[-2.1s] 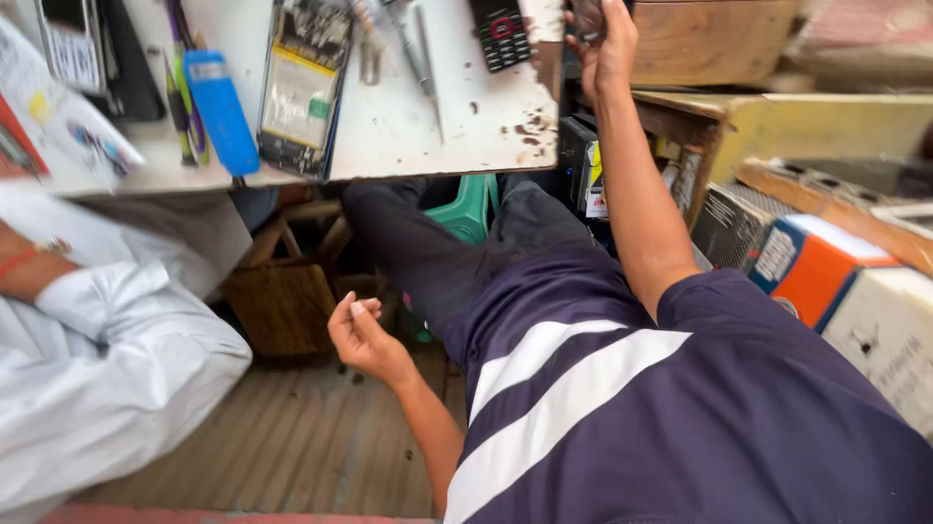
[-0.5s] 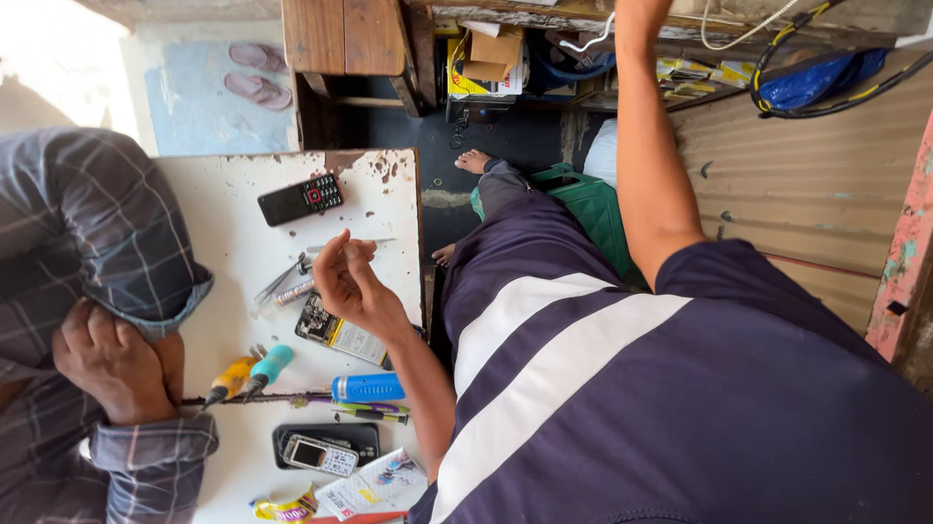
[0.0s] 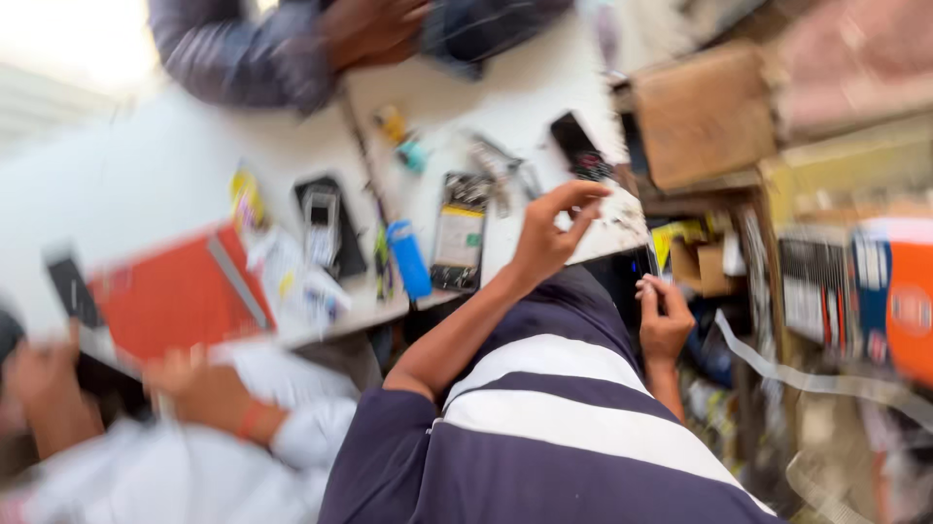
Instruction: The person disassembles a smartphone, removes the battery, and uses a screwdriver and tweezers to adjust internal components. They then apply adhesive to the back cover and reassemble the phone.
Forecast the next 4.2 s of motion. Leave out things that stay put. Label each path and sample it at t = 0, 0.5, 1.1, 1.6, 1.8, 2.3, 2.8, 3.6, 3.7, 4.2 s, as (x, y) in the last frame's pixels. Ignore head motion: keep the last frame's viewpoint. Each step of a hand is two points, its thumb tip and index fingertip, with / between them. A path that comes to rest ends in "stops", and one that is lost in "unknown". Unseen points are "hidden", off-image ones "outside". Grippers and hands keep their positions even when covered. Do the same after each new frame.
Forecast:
opened smartphone with cracked screen: (461, 233) (461, 233) (461, 233) (461, 233) (461, 233) (461, 233) (446, 233) (444, 232) (440, 234) (416, 288)
left hand: (590, 211)/(598, 198) (489, 326)/(488, 320) (492, 402)/(487, 389) (461, 380)/(460, 368) (461, 406)/(475, 389) (457, 298)/(437, 282) (472, 232)/(419, 208) (467, 228)/(416, 205) (464, 229)/(411, 205) (393, 293)/(403, 244)
right hand: (651, 280)/(650, 272) (632, 285)/(624, 287) (636, 344)/(641, 349) (621, 333)/(628, 339) (647, 324)/(657, 342) (650, 238)/(648, 235) (634, 237)/(627, 232) (623, 224)/(616, 222) (624, 225)/(618, 223) (563, 237)/(557, 234)

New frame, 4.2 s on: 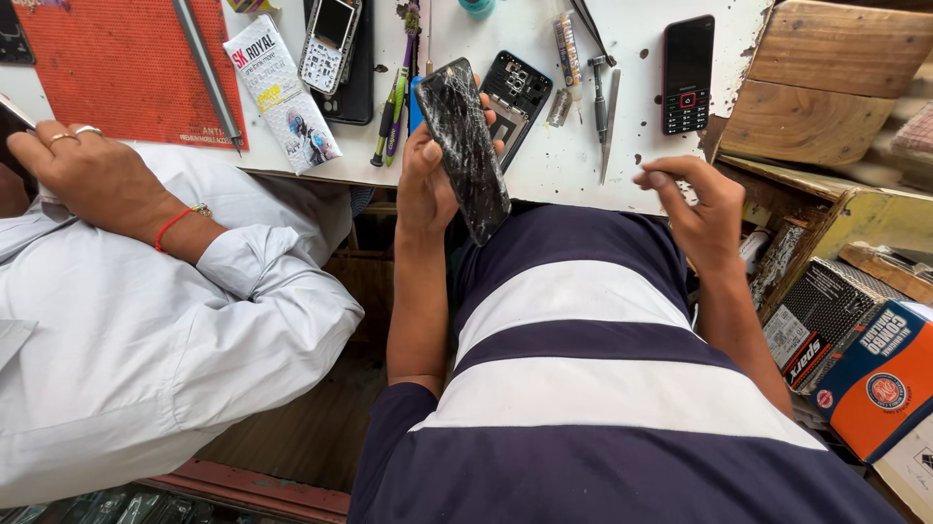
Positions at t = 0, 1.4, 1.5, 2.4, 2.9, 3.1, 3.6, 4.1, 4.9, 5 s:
opened smartphone with cracked screen: (464, 150) (517, 147) (516, 149) (517, 156) (513, 156) (514, 150) (465, 168) (493, 158) (479, 180) (478, 181)
silver battery with yellow edge and green pull tab: hidden (541, 167) (542, 168) (541, 175) (539, 174) (538, 167) (491, 175) (502, 163) (501, 192) (501, 193)
left hand: (439, 145)/(470, 84) (519, 156)/(508, 142) (520, 153)/(510, 143) (513, 154)/(506, 144) (509, 156)/(501, 153) (465, 142)/(452, 124) (406, 138)/(443, 87) (440, 115)/(470, 67) (424, 148)/(461, 96) (422, 149)/(461, 99)
right hand: (653, 173)/(648, 166) (578, 179)/(541, 141) (575, 185)/(543, 143) (565, 199)/(539, 147) (563, 191)/(533, 146) (573, 167)/(524, 145) (517, 182)/(521, 161) (520, 167)/(527, 157) (527, 173)/(528, 167) (527, 174)/(528, 170)

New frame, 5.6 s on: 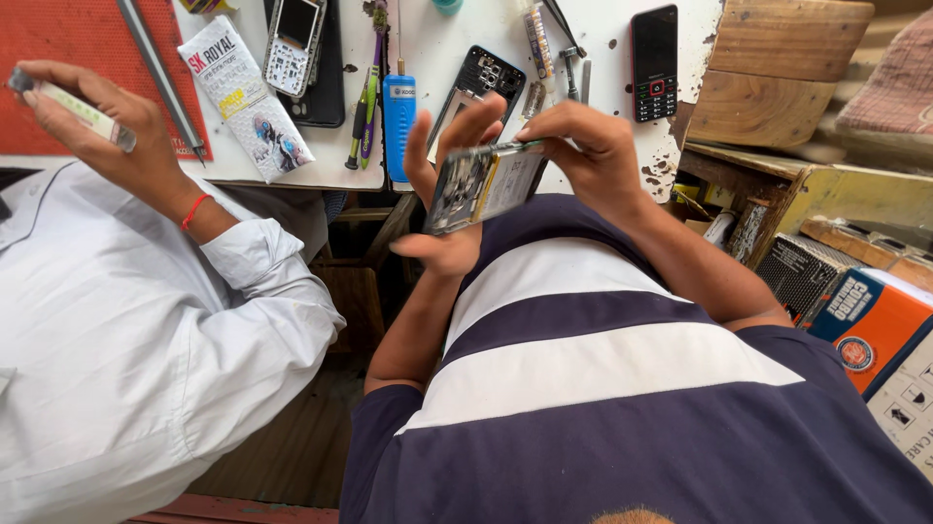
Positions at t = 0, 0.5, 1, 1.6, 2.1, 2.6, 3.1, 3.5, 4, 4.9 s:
opened smartphone with cracked screen: (484, 186) (489, 199) (498, 196) (488, 214) (492, 218) (492, 218) (479, 217) (486, 219) (492, 219) (419, 216)
silver battery with yellow edge and green pull tab: (510, 180) (508, 195) (506, 210) hidden hidden hidden hidden hidden hidden (574, 117)
left hand: (397, 224)/(429, 107) (522, 210)/(523, 96) (539, 222)/(476, 126) (481, 194)/(459, 144) (488, 197)/(470, 148) (490, 198)/(472, 151) (493, 215)/(456, 151) (500, 215)/(466, 159) (500, 216)/(473, 158) (392, 177)/(411, 128)
right hand: (529, 149)/(522, 138) (523, 184)/(518, 173) (526, 189)/(511, 187) (497, 217)/(499, 223) (505, 219)/(498, 225) (507, 217)/(515, 231) (492, 235)/(504, 222) (507, 234)/(489, 219) (512, 230)/(505, 230) (588, 124)/(613, 85)

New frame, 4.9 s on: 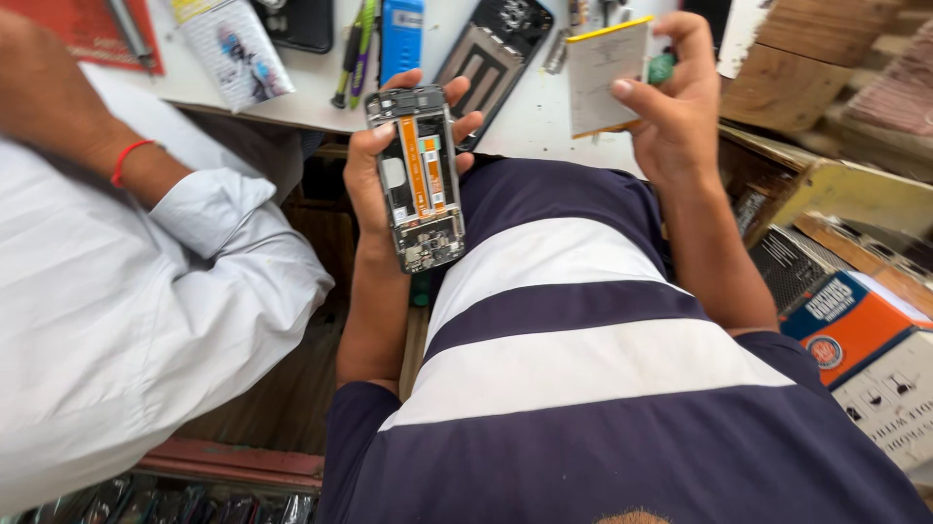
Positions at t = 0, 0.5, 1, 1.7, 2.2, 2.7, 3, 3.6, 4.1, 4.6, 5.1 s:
opened smartphone with cracked screen: (417, 178) (405, 181) (399, 186) (380, 198) (459, 107) (515, 33) (515, 27) (522, 17) (519, 16) (524, 16) (524, 23)
silver battery with yellow edge and green pull tab: (608, 77) (578, 103) (542, 116) (469, 87) (513, 63) stops
left hand: (389, 128)/(415, 68) (373, 133)/(399, 73) (359, 144)/(387, 82) (323, 156)/(349, 95) (394, 146)/(338, 87) (538, 74)/(532, 59) (540, 73)/(536, 56) (536, 74)/(532, 55) (542, 59)/(538, 44) stops
right hand: (623, 88)/(659, 43) (581, 107)/(584, 72) (543, 101)/(537, 78) (455, 64)/(446, 58) (532, 142)/(530, 72) (559, 112)/(591, 37) (557, 111)/(589, 35) (559, 99)/(598, 17) (555, 100)/(595, 21) stops

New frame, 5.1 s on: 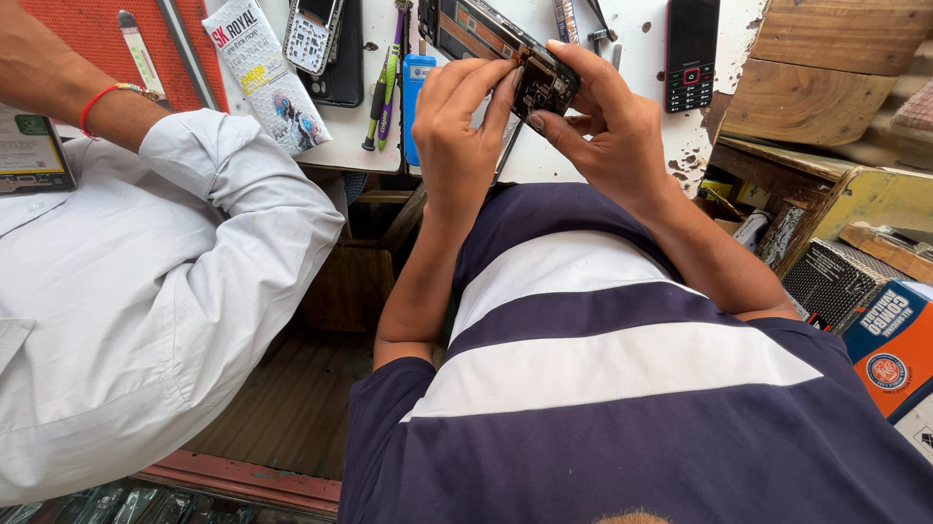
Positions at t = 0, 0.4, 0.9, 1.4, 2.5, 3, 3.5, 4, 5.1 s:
opened smartphone with cracked screen: (499, 49) (499, 53) (505, 62) outside outside outside outside outside outside
left hand: (513, 76)/(510, 62) (518, 78)/(512, 66) (506, 90)/(504, 76) (462, 79)/(463, 64) (684, 45)/outside outside (721, 76)/(746, 1) (648, 31)/outside outside
right hand: (535, 117)/(556, 43) (534, 121)/(556, 46) (561, 114)/(581, 42) (668, 55)/outside (759, 30)/(803, 4) (721, 54)/(772, 26) (727, 52)/(776, 26) (721, 54)/(771, 28) (699, 52)/(758, 16)

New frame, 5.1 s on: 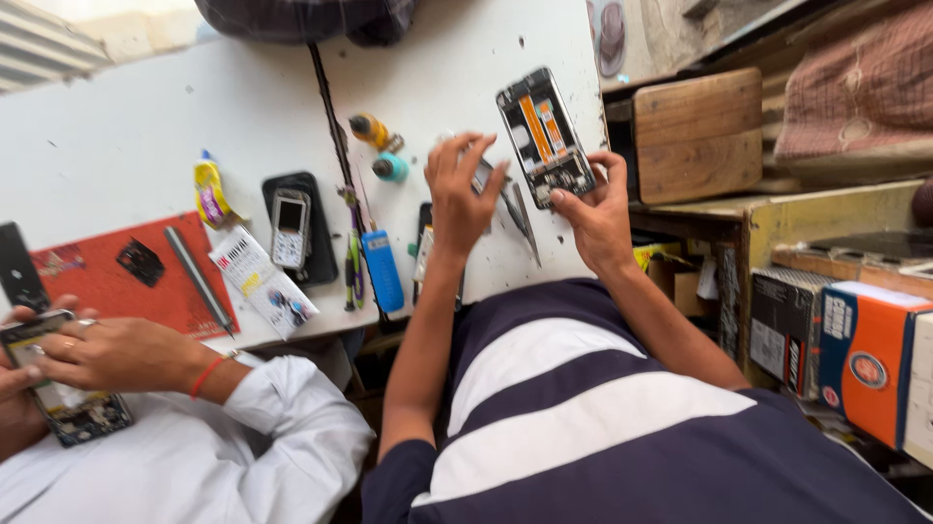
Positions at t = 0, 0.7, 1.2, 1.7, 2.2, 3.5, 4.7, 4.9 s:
opened smartphone with cracked screen: (545, 138) (532, 147) (531, 146) (533, 147) (527, 155) (503, 162) (508, 153) (510, 155)
left hand: (506, 165)/(492, 137) (530, 139)/(523, 126) (527, 133)/(522, 128) (518, 117)/(513, 116) (466, 176)/(465, 169) (517, 195)/(509, 185) (523, 185)/(521, 170) (522, 186)/(521, 172)
right hand: (556, 188)/(586, 153) (540, 204)/(575, 165) (540, 207)/(573, 168) (540, 210)/(572, 171) (538, 212)/(568, 173) (522, 230)/(549, 187) (527, 216)/(550, 178) (526, 216)/(551, 178)

